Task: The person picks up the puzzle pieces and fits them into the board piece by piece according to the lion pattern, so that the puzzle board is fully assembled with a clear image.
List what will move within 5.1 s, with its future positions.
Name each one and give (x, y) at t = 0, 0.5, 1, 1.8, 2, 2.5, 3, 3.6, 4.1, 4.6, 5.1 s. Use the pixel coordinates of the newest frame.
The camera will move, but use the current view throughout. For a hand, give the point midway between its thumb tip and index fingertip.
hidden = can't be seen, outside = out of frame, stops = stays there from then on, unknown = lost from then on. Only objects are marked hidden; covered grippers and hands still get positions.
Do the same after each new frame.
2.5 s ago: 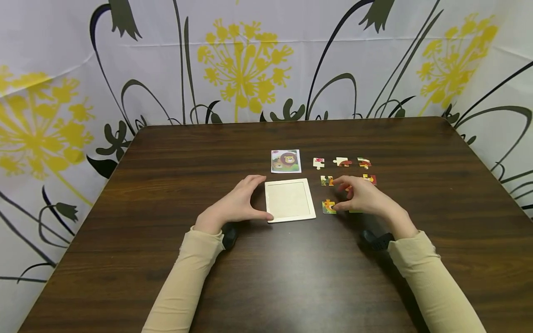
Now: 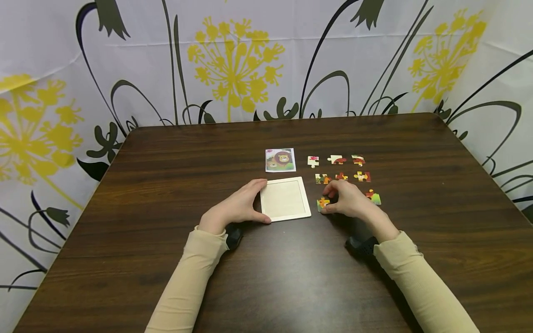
green and orange corner puzzle piece: (323, 205) (323, 205) (322, 206) (314, 199) (312, 198) (311, 197) (299, 198) (282, 203) (275, 206) (271, 210) (270, 210)
right hand: (313, 202) (312, 203) (311, 202) (302, 195) (301, 193) (300, 191) (289, 190) (272, 196) (265, 198) (259, 203) (259, 205)

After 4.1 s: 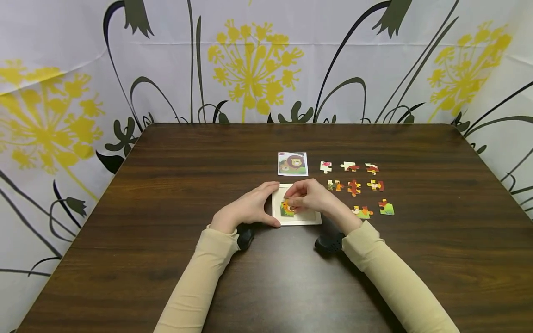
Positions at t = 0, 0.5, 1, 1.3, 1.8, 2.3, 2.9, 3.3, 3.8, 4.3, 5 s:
right hand: (277, 201) (271, 205) (271, 207) (272, 207) (272, 207) (271, 209) (269, 208) (267, 209) (276, 200) (295, 197) (308, 193)

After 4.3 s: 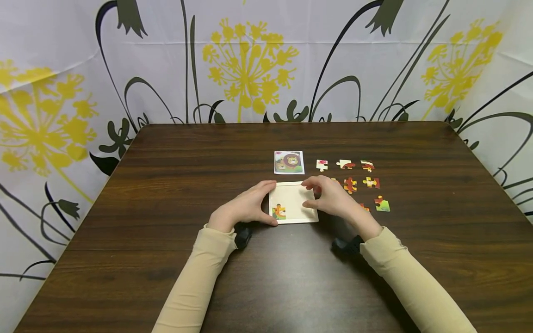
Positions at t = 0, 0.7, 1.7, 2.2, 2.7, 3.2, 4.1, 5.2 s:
right hand: (292, 195) (305, 192) (322, 186) stops

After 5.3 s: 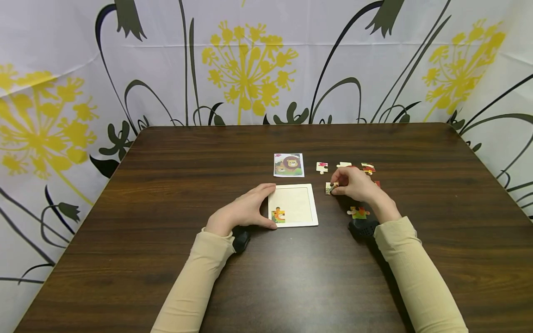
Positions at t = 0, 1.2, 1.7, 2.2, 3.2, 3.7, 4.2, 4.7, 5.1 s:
cream, green and orange edge puzzle piece: (332, 188) (332, 182) (330, 181) (326, 183) (307, 189) (292, 196) (281, 198) (277, 203) (276, 204)
right hand: (322, 189) (319, 181) (318, 178) (313, 180) (295, 185) (280, 190) (269, 193) (265, 199) (265, 201)

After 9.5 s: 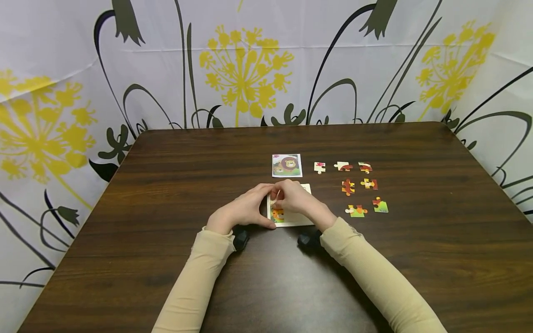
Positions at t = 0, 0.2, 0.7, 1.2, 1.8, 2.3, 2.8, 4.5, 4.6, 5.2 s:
right hand: (264, 203) (265, 203) (267, 201) (274, 198) (297, 190) (310, 179) (313, 170) stops

